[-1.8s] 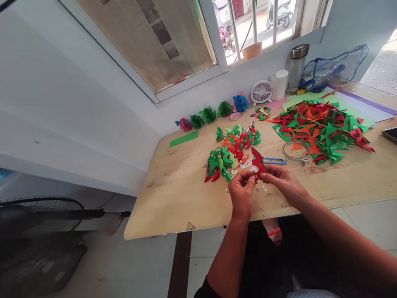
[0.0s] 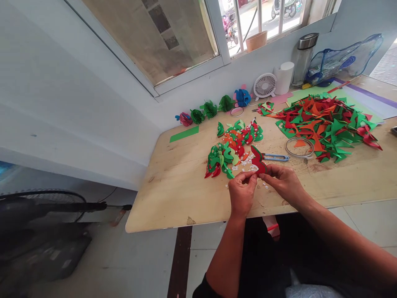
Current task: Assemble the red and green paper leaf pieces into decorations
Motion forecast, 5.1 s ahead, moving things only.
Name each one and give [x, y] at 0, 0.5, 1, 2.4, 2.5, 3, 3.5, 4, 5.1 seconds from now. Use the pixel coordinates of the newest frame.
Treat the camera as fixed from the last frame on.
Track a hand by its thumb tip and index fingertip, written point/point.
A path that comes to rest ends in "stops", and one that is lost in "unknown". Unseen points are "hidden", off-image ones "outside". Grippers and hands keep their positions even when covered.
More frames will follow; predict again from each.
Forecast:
red and green paper leaf stack: [258, 161] [260, 161] [261, 161] [259, 155] [259, 156] [259, 160] [263, 158] [255, 158] [255, 133]
left hand: [257, 175]/[258, 172] [259, 176]/[258, 172] [257, 174]/[260, 171] [258, 170]/[259, 169] [258, 170]/[260, 168] [257, 173]/[260, 172] [259, 175]/[260, 174] [255, 170]/[259, 170] [251, 144]/[251, 152]
right hand: [259, 174]/[258, 177] [260, 174]/[260, 176] [260, 171]/[259, 172] [262, 168]/[259, 168] [263, 169]/[259, 170] [263, 175]/[260, 175] [265, 172]/[262, 173] [260, 170]/[257, 170] [255, 144]/[256, 150]

